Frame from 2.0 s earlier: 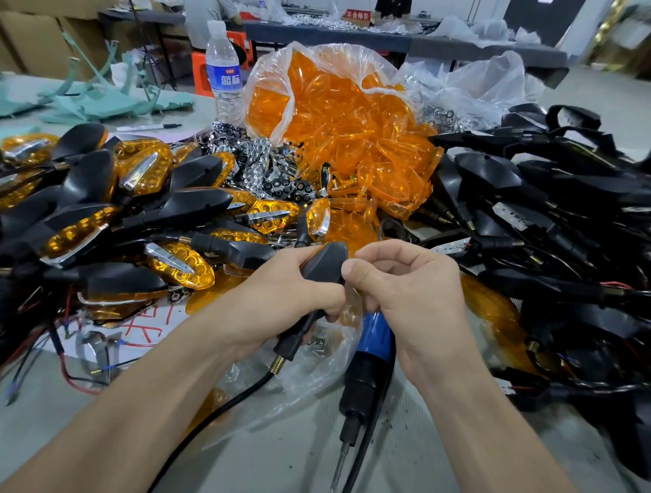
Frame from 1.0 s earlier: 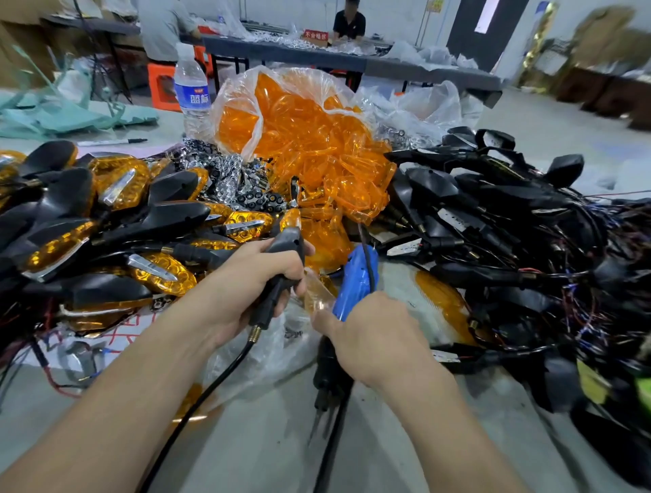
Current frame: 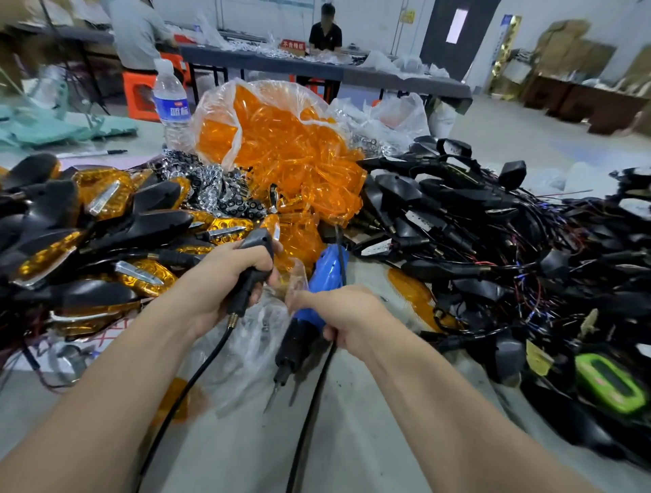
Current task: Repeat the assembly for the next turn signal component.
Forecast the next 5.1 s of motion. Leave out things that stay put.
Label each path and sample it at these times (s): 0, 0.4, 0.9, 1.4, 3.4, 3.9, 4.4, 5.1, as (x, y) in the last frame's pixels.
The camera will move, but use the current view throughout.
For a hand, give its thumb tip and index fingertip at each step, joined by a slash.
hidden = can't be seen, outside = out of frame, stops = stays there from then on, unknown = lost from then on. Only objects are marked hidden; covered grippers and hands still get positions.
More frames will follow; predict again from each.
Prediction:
assembled black turn signal with amber lens: (255, 249) (258, 251) (256, 245) (257, 245) (247, 253) (218, 229) (183, 199) (183, 193)
blue electric screwdriver: (313, 308) (334, 300) (389, 255) (405, 185) (388, 230) (377, 228) (367, 225) (355, 317)
left hand: (273, 265)/(285, 253) (273, 271)/(286, 256) (273, 268)/(285, 252) (276, 272)/(284, 256) (265, 274)/(247, 278) unknown
right hand: (287, 296)/(316, 304) (299, 286)/(299, 296) (393, 224)/(349, 227) (377, 196)/(386, 168) (353, 252)/(377, 225) unknown

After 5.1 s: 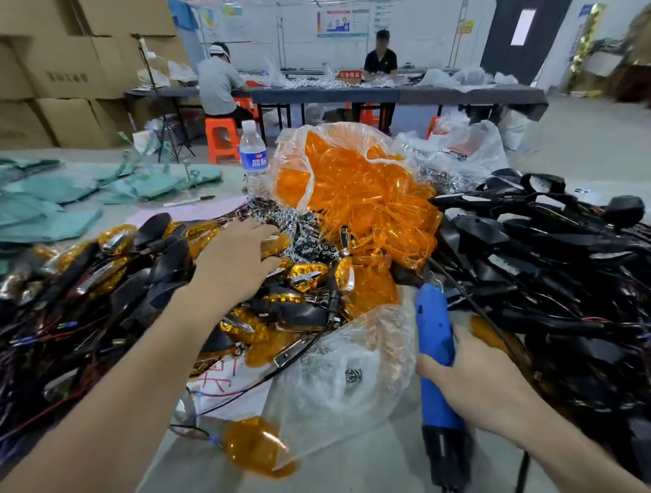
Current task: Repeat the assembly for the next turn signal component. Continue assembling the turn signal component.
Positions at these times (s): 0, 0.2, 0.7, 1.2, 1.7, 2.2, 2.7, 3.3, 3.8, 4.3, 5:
blue electric screwdriver: (437, 376) (439, 389) (433, 387) stops
amber plastic lens: hidden hidden hidden hidden (371, 277) (328, 281) (297, 289) (317, 291) (317, 291) (342, 296) (351, 293)
chrome trim strip: (345, 239) (345, 239) (345, 239) (345, 239) (345, 239) (345, 239) (344, 243) (343, 249) (349, 246) (406, 259) (366, 289)
left hand: (281, 258)/(278, 230) (282, 255)/(268, 217) (338, 274)/(338, 252) (334, 296)/(340, 284) (342, 292)/(349, 273) (308, 260)/(339, 268) (305, 249)/(308, 270) (317, 282)/(315, 284) (320, 280)/(318, 287) (345, 290)/(352, 292) (344, 292)/(350, 284)
right hand: (412, 355)/(435, 355) (428, 340)/(442, 336) (377, 289)/(367, 260) (380, 306)/(381, 274) (393, 277)/(379, 266) (349, 295)/(331, 283) (344, 237)/(351, 237) (358, 253)/(354, 257) (359, 236)/(353, 236) (401, 270)/(399, 247) (379, 298)/(372, 287)

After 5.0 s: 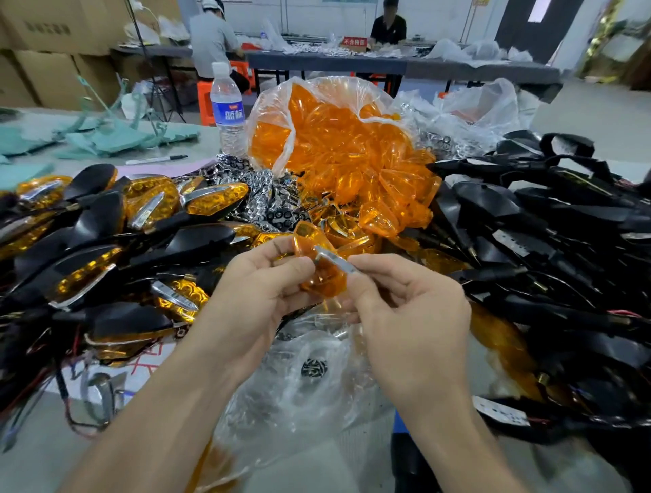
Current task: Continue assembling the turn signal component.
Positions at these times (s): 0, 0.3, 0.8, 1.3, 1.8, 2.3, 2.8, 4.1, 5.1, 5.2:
amber plastic lens: (320, 266) (322, 269) (318, 268) (317, 266) (309, 267) (314, 260) (411, 251) (487, 331) hidden hidden
chrome trim strip: (335, 260) (335, 261) (332, 264) (331, 263) (321, 272) (322, 267) (410, 265) hidden hidden hidden
black housing with white LED board and cable: (503, 414) (503, 414) (503, 414) (503, 414) (503, 414) (503, 414) (503, 414) (496, 371) (313, 238) (315, 239)
left hand: (312, 265)/(320, 254) (319, 274)/(321, 263) (320, 274)/(327, 249) (328, 268)/(345, 234) (323, 255)/(327, 251) (313, 257)/(316, 255) (316, 238)/(318, 213) (436, 290)/(466, 281) (303, 233)/(321, 223) (310, 237)/(327, 225)
right hand: (351, 273)/(342, 257) (339, 275)/(328, 252) (346, 282)/(345, 256) (345, 281)/(337, 255) (326, 288)/(327, 256) (330, 273)/(315, 301) (425, 289)/(432, 286) (500, 394)/(490, 378) (387, 370)/(355, 338) (366, 348)/(327, 346)

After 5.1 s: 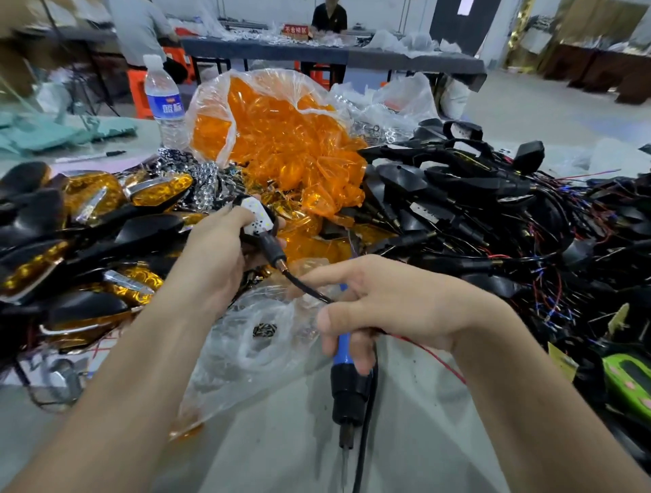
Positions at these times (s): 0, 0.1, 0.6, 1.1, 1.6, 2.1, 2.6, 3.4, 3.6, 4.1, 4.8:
black housing with white LED board and cable: (256, 219) (258, 219) (286, 247) (300, 249) (296, 260) (250, 240) (234, 238) (268, 256) (275, 258) (278, 249) (288, 267)
chrome multi-hole reflector: hidden hidden hidden hidden hidden hidden hidden (265, 233) (280, 236) (295, 249) (294, 255)
left hand: (248, 215)/(263, 205) (254, 218)/(269, 207) (282, 247)/(302, 213) (305, 256)/(311, 220) (300, 255)/(318, 237) (251, 240)/(268, 222) (232, 232)/(241, 211) (267, 231)/(281, 228) (273, 233)/(282, 218) (279, 232)/(288, 218) (292, 251)/(303, 224)
right hand: (317, 311)/(294, 293) (298, 294)/(269, 300) (302, 234)/(290, 240) (311, 235)/(301, 250) (303, 239)/(297, 245) (286, 213)/(281, 219) (236, 209)/(227, 194) (280, 258)/(269, 231) (282, 261)/(290, 242) (302, 260)/(298, 248) (293, 260)/(293, 252)

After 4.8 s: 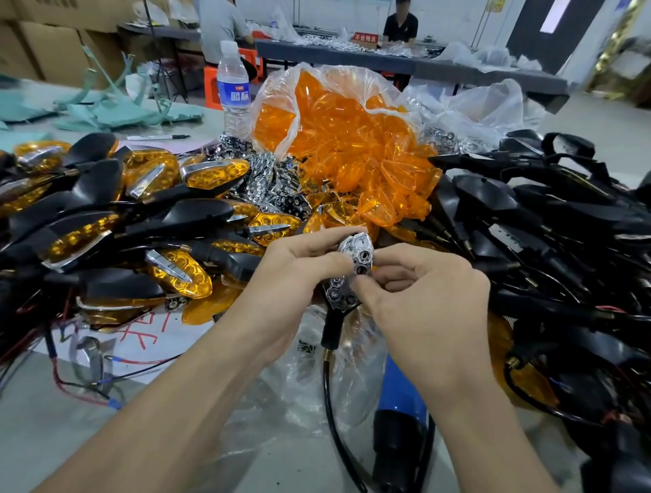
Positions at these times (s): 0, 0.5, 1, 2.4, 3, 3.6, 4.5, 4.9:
black housing with white LED board and cable: (341, 280) (340, 272) (337, 269) (332, 286) (339, 286) (344, 276) (284, 214) (281, 212)
chrome multi-hole reflector: (351, 266) (354, 263) (389, 249) (338, 281) (342, 280) (346, 270) (283, 208) (280, 207)
left hand: (347, 261)/(364, 232) (340, 251)/(361, 229) (332, 256)/(353, 244) (340, 246)/(364, 252) (348, 265)/(365, 245) (347, 269)/(366, 236) (291, 221)/(286, 184) (287, 219)/(269, 171)
right hand: (348, 272)/(350, 263) (362, 272)/(360, 238) (393, 270)/(396, 259) (353, 287)/(349, 275) (349, 279)/(351, 277) (352, 279)/(351, 260) (339, 302)/(331, 285) (364, 298)/(354, 315)

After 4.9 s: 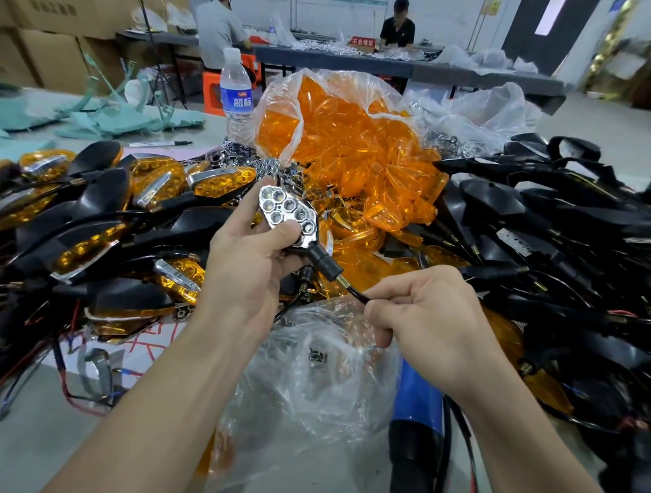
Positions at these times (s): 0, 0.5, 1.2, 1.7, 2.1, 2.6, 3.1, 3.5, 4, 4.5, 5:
black housing with white LED board and cable: (290, 220) (324, 230) (332, 240) (330, 238) (327, 247) (353, 250) (359, 279) (343, 269) (332, 267) (328, 276) (338, 282)
chrome multi-hole reflector: (288, 215) (323, 224) (332, 237) (330, 235) (327, 244) (353, 243) (363, 270) (372, 262) (387, 254) (361, 272) (345, 275)
left hand: (295, 226)/(276, 178) (336, 255)/(318, 176) (323, 239)/(333, 197) (323, 234)/(328, 204) (325, 235)/(330, 204) (348, 245)/(358, 199) (351, 268)/(376, 230) (331, 262)/(367, 236) (337, 252)/(350, 226) (329, 250)/(348, 254) (343, 253)/(355, 256)
right hand: (374, 306)/(365, 324) (341, 296)/(333, 298) (357, 291)/(345, 281) (354, 287)/(364, 312) (346, 282)/(353, 321) (365, 266)/(346, 291) (370, 272)/(373, 268) (384, 269)/(373, 266) (402, 263)/(388, 262) (380, 275)/(379, 273) (369, 275)/(363, 273)

